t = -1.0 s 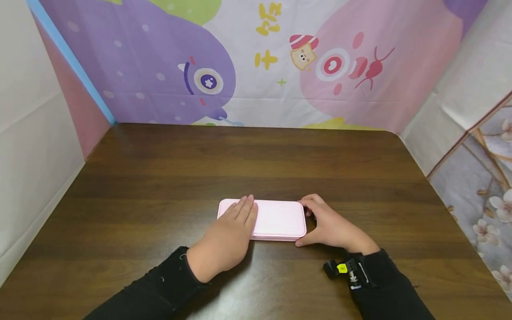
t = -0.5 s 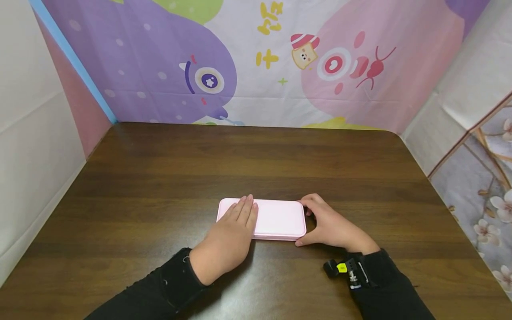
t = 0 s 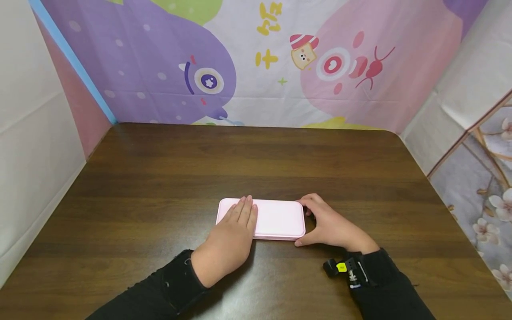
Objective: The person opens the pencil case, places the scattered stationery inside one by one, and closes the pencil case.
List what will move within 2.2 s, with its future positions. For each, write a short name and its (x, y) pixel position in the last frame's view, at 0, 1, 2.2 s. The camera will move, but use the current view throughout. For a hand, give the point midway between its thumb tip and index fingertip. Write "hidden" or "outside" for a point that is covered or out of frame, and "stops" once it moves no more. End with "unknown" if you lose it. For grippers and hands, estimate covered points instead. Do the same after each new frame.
pink pencil case: (261, 219) (261, 219) (257, 195)
left hand: (251, 215) (242, 214) (222, 203)
right hand: (289, 220) (287, 215) (285, 205)

